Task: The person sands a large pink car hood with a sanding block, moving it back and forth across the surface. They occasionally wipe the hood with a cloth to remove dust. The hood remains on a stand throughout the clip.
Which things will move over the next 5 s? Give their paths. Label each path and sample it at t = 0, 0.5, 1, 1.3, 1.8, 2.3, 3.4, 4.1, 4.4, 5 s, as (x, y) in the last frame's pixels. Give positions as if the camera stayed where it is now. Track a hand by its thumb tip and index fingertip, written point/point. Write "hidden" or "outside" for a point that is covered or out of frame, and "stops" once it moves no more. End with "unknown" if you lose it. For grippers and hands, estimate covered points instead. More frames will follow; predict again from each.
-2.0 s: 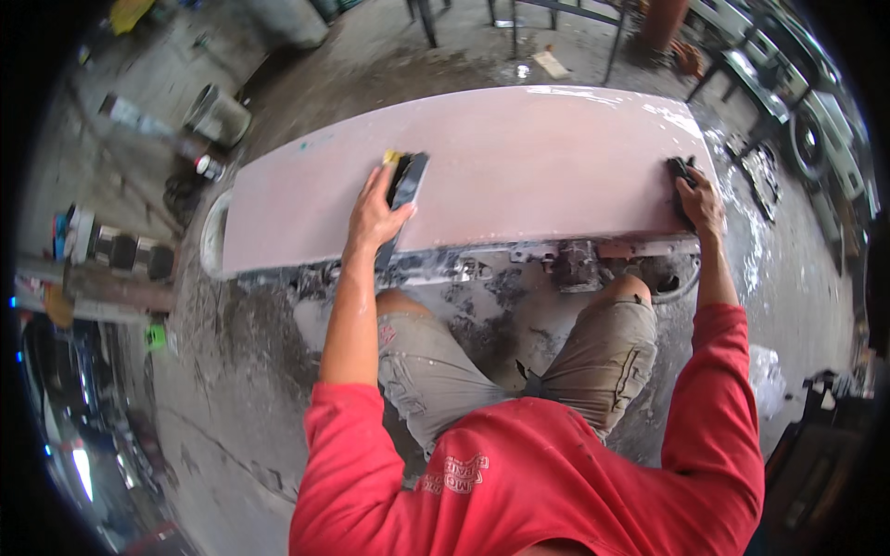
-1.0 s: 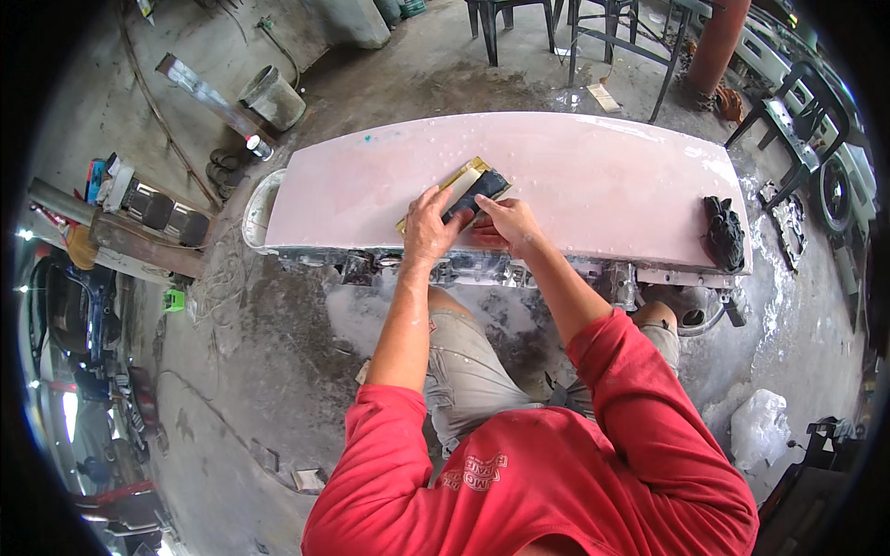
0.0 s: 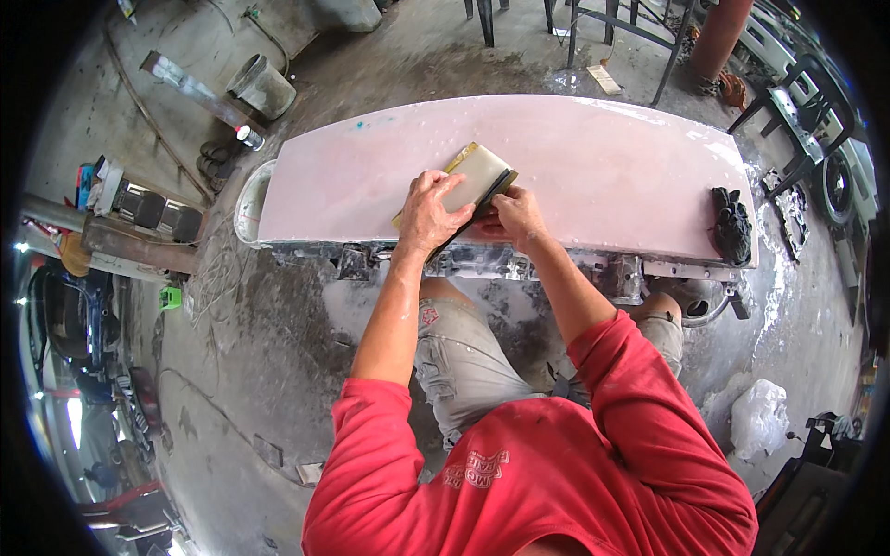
sanding block: (460, 189) (465, 194) (389, 138) (455, 173) (461, 187) (460, 189) (457, 187) (461, 191) (446, 182) (462, 186)
yellow-backed sandpaper sheet: (478, 199) (465, 189) (456, 199) (468, 200) (460, 190) (455, 189) (459, 193) (458, 193) (471, 208) (460, 189)
left hand: (468, 209)/(464, 179) (474, 217)/(468, 190) (405, 144)/(387, 120) (466, 197)/(463, 169) (475, 211)/(469, 183) (477, 211)/(466, 186) (475, 214)/(468, 187) (480, 213)/(472, 184) (460, 196)/(448, 169) (472, 210)/(470, 181)

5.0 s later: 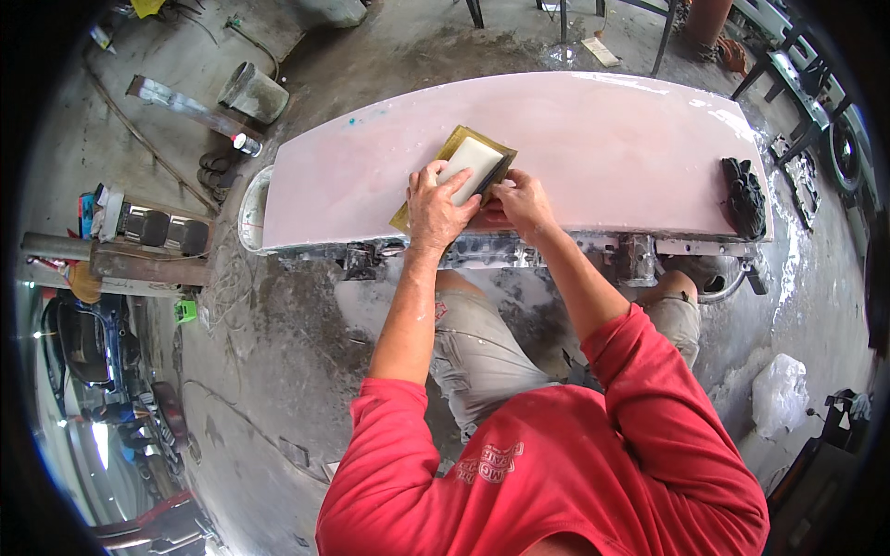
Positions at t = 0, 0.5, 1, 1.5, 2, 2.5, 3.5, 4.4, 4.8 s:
sanding block: (460, 175) (461, 176) (464, 178) (471, 173) (520, 141) (442, 176) (685, 191) (545, 171) (656, 155)
yellow-backed sandpaper sheet: (459, 178) (459, 180) (459, 183) (479, 163) (528, 152) (434, 175) (689, 178) (544, 159) (653, 145)
black cloth: (744, 197) (744, 197) (744, 197) (744, 197) (744, 197) (725, 173) (761, 221) stops
left hand: (473, 199)/(468, 169) (479, 196)/(472, 169) (481, 197)/(471, 166) (483, 181)/(477, 156) (531, 173)/(520, 118) (458, 197)/(459, 167) (694, 214)/(706, 196) (562, 189)/(576, 165) (678, 166)/(678, 144)
right hand: (494, 185)/(493, 176) (496, 187)/(492, 176) (492, 174)/(493, 175) (471, 159)/(500, 141) (512, 158)/(542, 111) (706, 172)/(726, 161) (749, 232)/(776, 200) (751, 244)/(775, 199) (749, 245)/(773, 203)

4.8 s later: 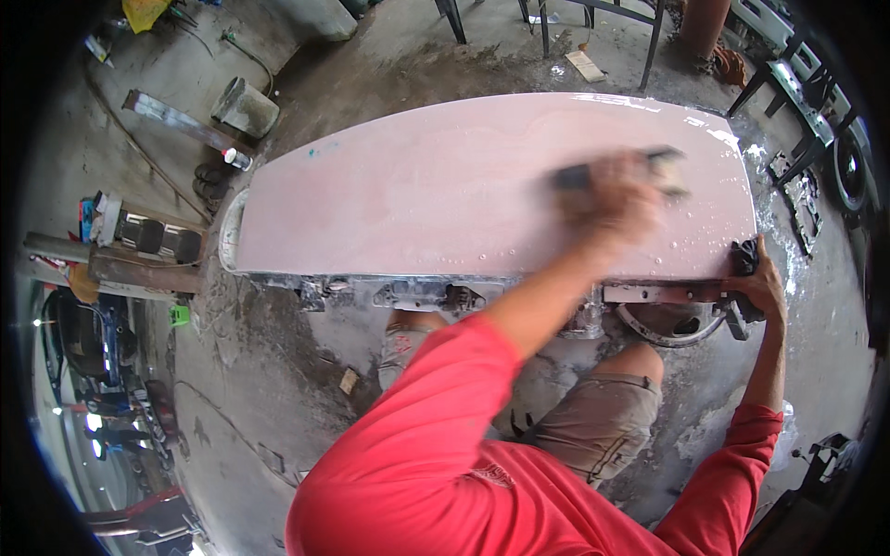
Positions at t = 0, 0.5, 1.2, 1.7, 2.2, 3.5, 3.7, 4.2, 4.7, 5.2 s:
sanding block: (619, 185) (391, 194) (408, 199) (486, 190) (706, 201) (601, 191) (699, 208) (573, 212) (439, 239) (727, 254)
yellow-backed sandpaper sheet: (616, 174) (385, 189) (403, 193) (483, 178) (705, 188) (600, 179) (702, 193) (572, 201) (435, 230) (732, 238)
black cloth: (745, 259) (741, 258) (739, 258) (745, 276) (746, 280) (742, 281) (750, 283) (737, 285) (729, 302) (734, 301)
left hand: (644, 198)/(647, 171) (424, 203)/(430, 177) (437, 205)/(444, 175) (509, 204)/(521, 176) (724, 225)/(730, 206) (621, 213)/(634, 194) (713, 236)/(726, 217) (590, 233)/(605, 211) (453, 256)/(467, 228) (737, 279)/(748, 263)
right hand: (729, 286)/(763, 236) (727, 286)/(761, 235) (727, 286)/(760, 236) (726, 286)/(746, 258) (725, 280)/(757, 268) (726, 280)/(740, 271) (729, 281)/(746, 278) (724, 281)/(737, 278) (720, 290)/(732, 282) (713, 301)/(735, 282)

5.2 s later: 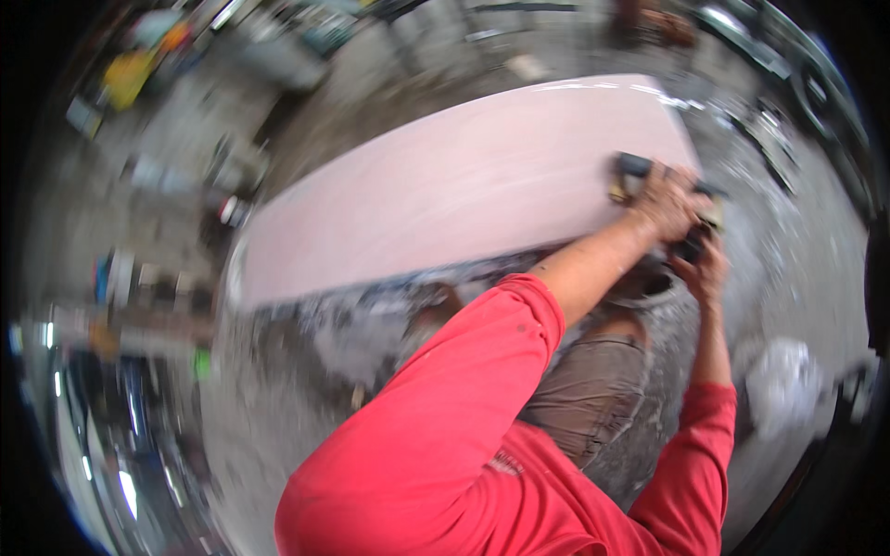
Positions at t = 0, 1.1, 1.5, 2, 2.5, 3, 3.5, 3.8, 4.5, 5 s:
sanding block: (667, 197) (300, 261) (594, 166) (421, 177) (297, 256) (470, 184) (519, 172) (366, 225) (396, 237) (467, 190)
yellow-backed sandpaper sheet: (667, 181) (294, 261) (594, 152) (417, 169) (292, 255) (464, 175) (518, 157) (361, 216) (395, 223) (463, 177)
black cloth: (693, 243) (690, 240) (693, 238) (692, 243) (695, 241) (695, 237) (696, 237) (694, 237) (716, 246) (709, 244)
left hand: (684, 219)/(693, 200) (329, 245)/(323, 223) (615, 186)/(628, 164) (444, 179)/(447, 163) (317, 243)/(307, 232) (488, 187)/(486, 167) (543, 191)/(553, 173) (387, 231)/(387, 208) (409, 252)/(417, 234) (487, 194)/(489, 177)
right hand: (671, 249)/(691, 225) (682, 242)/(703, 219) (683, 241)/(705, 216) (685, 243)/(704, 218) (684, 239)/(702, 219) (684, 242)/(702, 215) (686, 239)/(703, 217) (683, 238)/(700, 216) (702, 247)/(722, 216) (702, 249)/(716, 215)

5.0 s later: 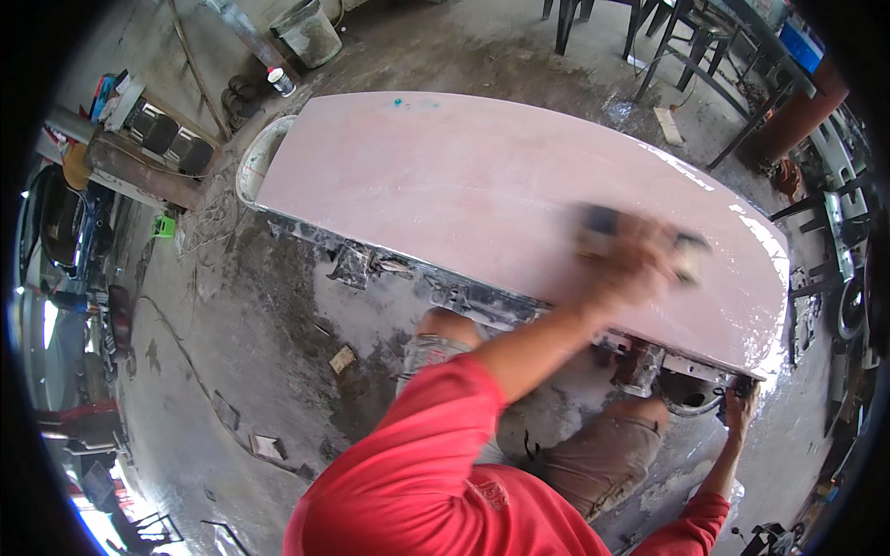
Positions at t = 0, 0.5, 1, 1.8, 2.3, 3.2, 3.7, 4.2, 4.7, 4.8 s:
sanding block: (637, 247) (372, 172) (670, 191) (585, 139) (766, 241) (689, 292) (624, 277) (339, 195) (666, 265) (545, 203)
yellow-backed sandpaper sheet: (641, 232) (363, 168) (674, 181) (583, 132) (769, 234) (696, 277) (629, 261) (331, 191) (678, 256) (551, 188)
left hand: (658, 268)/(664, 252) (405, 158)/(397, 139) (677, 215)/(687, 203) (593, 156)/(603, 138) (774, 268)/(779, 255) (692, 323)/(709, 302) (648, 301)/(658, 271) (381, 184)/(374, 165) (671, 305)/(688, 297) (566, 236)/(584, 219)

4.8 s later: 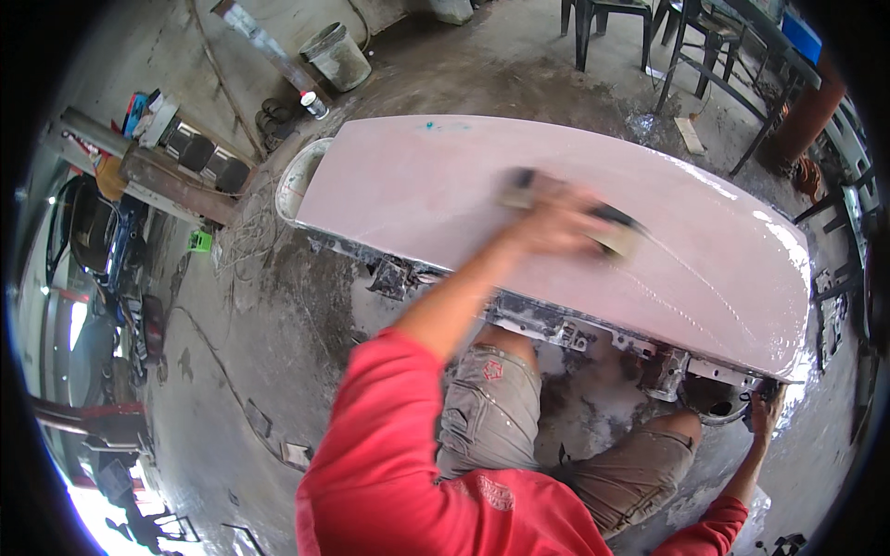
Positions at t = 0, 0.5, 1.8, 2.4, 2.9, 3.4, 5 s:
sanding block: (570, 217) (725, 277) (655, 220) (508, 213) (628, 294) (702, 265) (765, 250)
yellow-backed sandpaper sheet: (574, 203) (735, 269) (660, 209) (504, 204) (634, 279) (705, 253) (768, 239)
left hand: (591, 248)/(606, 231) (726, 313)/(736, 304) (673, 251)/(684, 239) (547, 226)/(556, 202) (640, 324)/(655, 302) (728, 283)/(727, 262) (771, 239)/(769, 222)

